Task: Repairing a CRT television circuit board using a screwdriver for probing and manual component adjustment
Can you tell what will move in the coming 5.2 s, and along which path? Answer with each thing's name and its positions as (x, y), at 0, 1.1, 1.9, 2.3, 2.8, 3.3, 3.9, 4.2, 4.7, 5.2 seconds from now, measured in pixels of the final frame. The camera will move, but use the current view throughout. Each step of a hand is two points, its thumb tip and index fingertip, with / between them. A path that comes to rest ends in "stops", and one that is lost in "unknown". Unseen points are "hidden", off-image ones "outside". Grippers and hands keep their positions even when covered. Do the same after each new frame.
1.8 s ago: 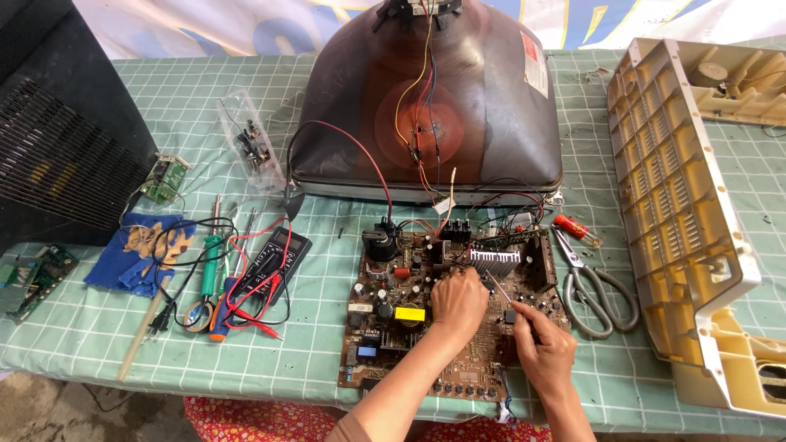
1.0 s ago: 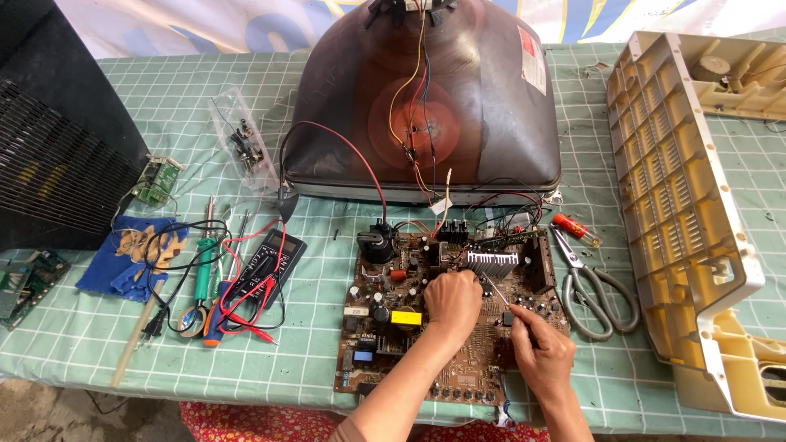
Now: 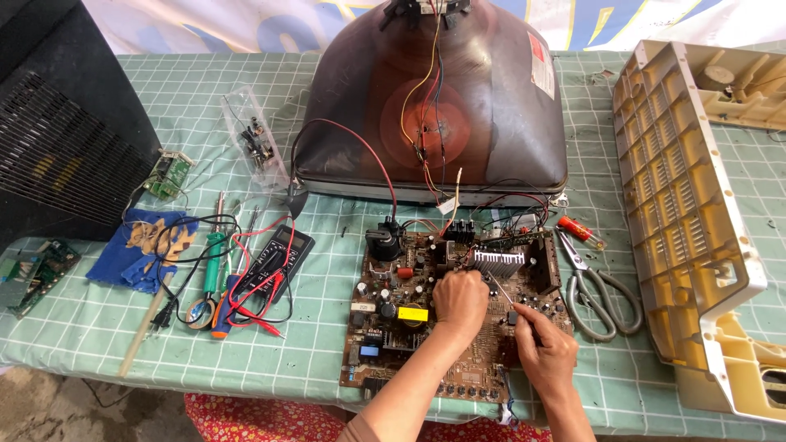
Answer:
thin screwdriver with red handle: (512, 303) (512, 304) (515, 303) (500, 346) (479, 365) (477, 357) (484, 359) (477, 360) (479, 358) (491, 346)
left hand: (474, 282)/(477, 294) (476, 283)/(481, 285) (482, 289)/(483, 297) (470, 403)/(453, 417) (441, 387)/(436, 368) (439, 385)/(436, 368) (457, 364)/(450, 345) (465, 365)/(456, 351) (463, 367)/(457, 350) (461, 371)/(455, 353)
right hand: (523, 319)/(517, 306) (522, 319)/(516, 307) (526, 319)/(521, 306) (514, 365)/(506, 350) (489, 382)/(484, 368) (481, 370)/(479, 356) (490, 374)/(489, 361) (479, 380)/(480, 362) (489, 388)/(485, 361) (503, 353)/(495, 343)

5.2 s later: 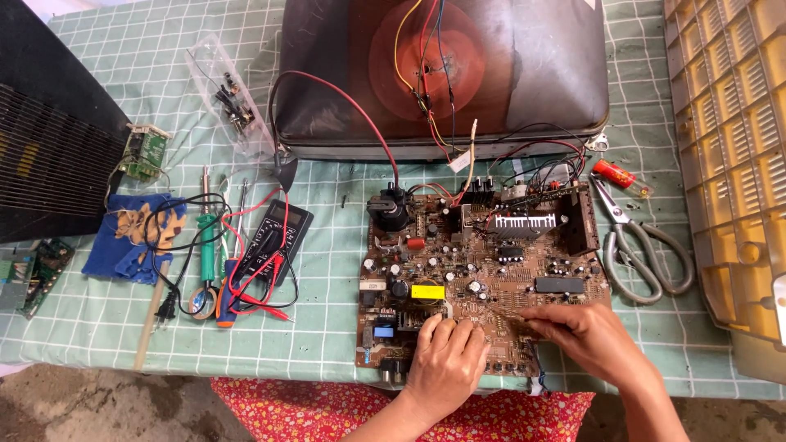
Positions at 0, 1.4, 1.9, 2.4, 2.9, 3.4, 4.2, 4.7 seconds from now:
thin screwdriver with red handle: (518, 318) (513, 311) (516, 313) (512, 320) (509, 319) (513, 324) (489, 341) (505, 320)
left hand: (487, 349)/(479, 331) (487, 347)/(480, 332) (488, 349)/(480, 331) (485, 347)/(479, 331) (487, 347)/(480, 331) (458, 381)/(456, 373) (415, 350)/(409, 335) (434, 337)/(422, 312)
right hand: (533, 326)/(523, 314) (516, 312)/(524, 312) (520, 314)/(532, 317) (514, 313)/(534, 334) (513, 316)/(534, 340) (517, 331)/(527, 333) (496, 353)/(498, 342) (513, 336)/(513, 316)

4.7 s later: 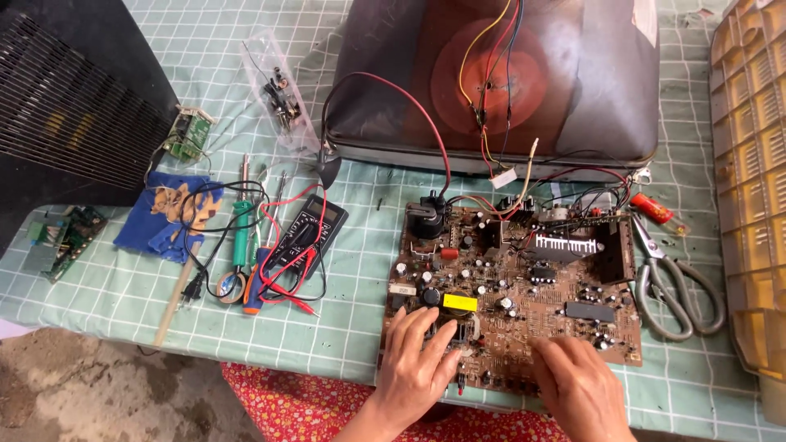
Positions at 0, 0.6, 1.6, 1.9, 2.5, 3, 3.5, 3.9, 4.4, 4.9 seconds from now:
thin screwdriver with red handle: (528, 341) (529, 298) (520, 299) stops
left hand: (460, 349)/(452, 323) (470, 337)/(462, 304) stops
right hand: (535, 358)/(536, 338) (538, 313)/(537, 296) (531, 309)/(523, 300) (530, 305)/(521, 300) (535, 314)/(525, 298) (538, 315)/(528, 296) (532, 312)/(529, 299) (530, 309)/(527, 299) (543, 317)/(527, 295) (533, 309)/(527, 295)

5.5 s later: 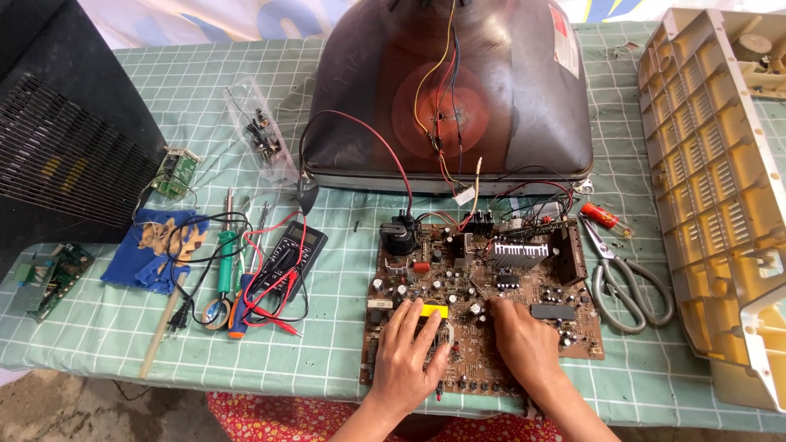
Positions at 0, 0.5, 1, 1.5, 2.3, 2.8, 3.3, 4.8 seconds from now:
thin screwdriver with red handle: (489, 302) (490, 298) (493, 301) (494, 300) (492, 295) (492, 299) (501, 291) (498, 291)
left hand: (445, 343)/(437, 314) (445, 344)/(437, 313) (445, 343)/(437, 314) (444, 342)/(438, 312) (445, 344)/(437, 314) (443, 342)/(438, 313) (444, 342)/(438, 313) (453, 283)/(466, 279)

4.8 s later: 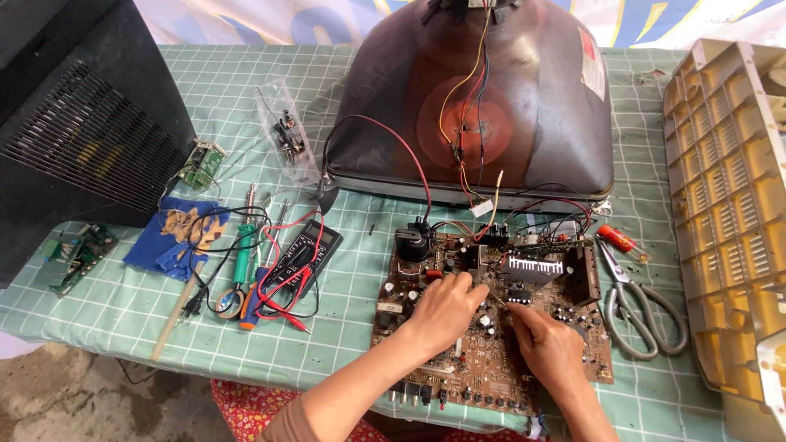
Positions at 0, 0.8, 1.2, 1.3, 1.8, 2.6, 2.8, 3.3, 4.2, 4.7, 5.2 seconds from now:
thin screwdriver with red handle: (508, 306) (530, 297) (526, 296) (526, 296) (524, 299) stops
left hand: (464, 294)/(478, 291) (485, 294)/(480, 298) (484, 294)/(477, 299) (484, 296)/(476, 299) (485, 305)/(471, 300) (489, 297)/(474, 294) (485, 293)/(474, 291) (465, 291)/(469, 291) (479, 302)/(460, 303) (484, 307)/(466, 299) (482, 307)/(457, 298)
right hand: (514, 317)/(509, 306) (537, 312)/(533, 299) (537, 312)/(533, 299) (537, 312)/(532, 299) (531, 313)/(528, 300) (529, 310)/(527, 300) stops

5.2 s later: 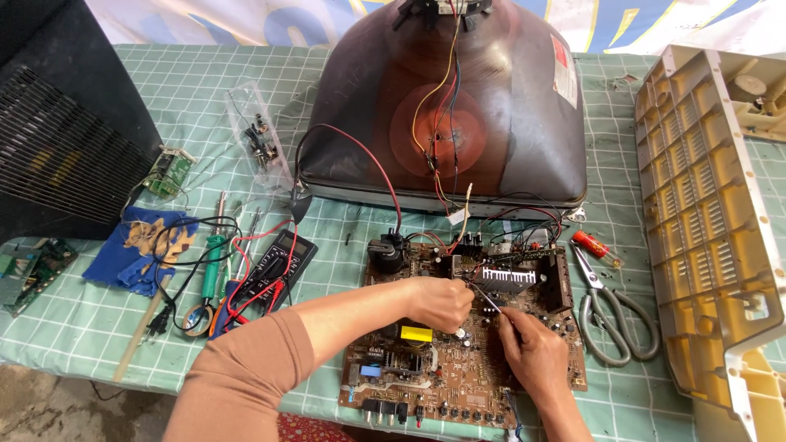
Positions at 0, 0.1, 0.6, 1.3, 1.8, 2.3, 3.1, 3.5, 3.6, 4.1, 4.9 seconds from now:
thin screwdriver with red handle: (496, 308) (496, 309) (498, 309) (497, 318) (568, 293) (565, 300) (503, 353) (488, 350) (486, 347) (489, 349) (507, 356)
left hand: (460, 315)/(435, 308) (461, 315)/(435, 310) (437, 292)/(431, 293) (351, 301)/(341, 275) (365, 332)/(354, 305) (363, 333)/(354, 310) (460, 367)/(460, 331) (457, 357)/(465, 333) (458, 357)/(465, 333) (457, 363)/(465, 334) (458, 364)/(465, 333)
right hand: (502, 319)/(502, 311) (501, 319)/(501, 311) (500, 319)/(500, 311) (501, 328)/(502, 324) (554, 296)/(572, 285) (560, 306)/(577, 299) (506, 371)/(505, 355) (500, 373)/(497, 349) (499, 369)/(494, 346) (499, 372)/(497, 347) (522, 381)/(520, 363)

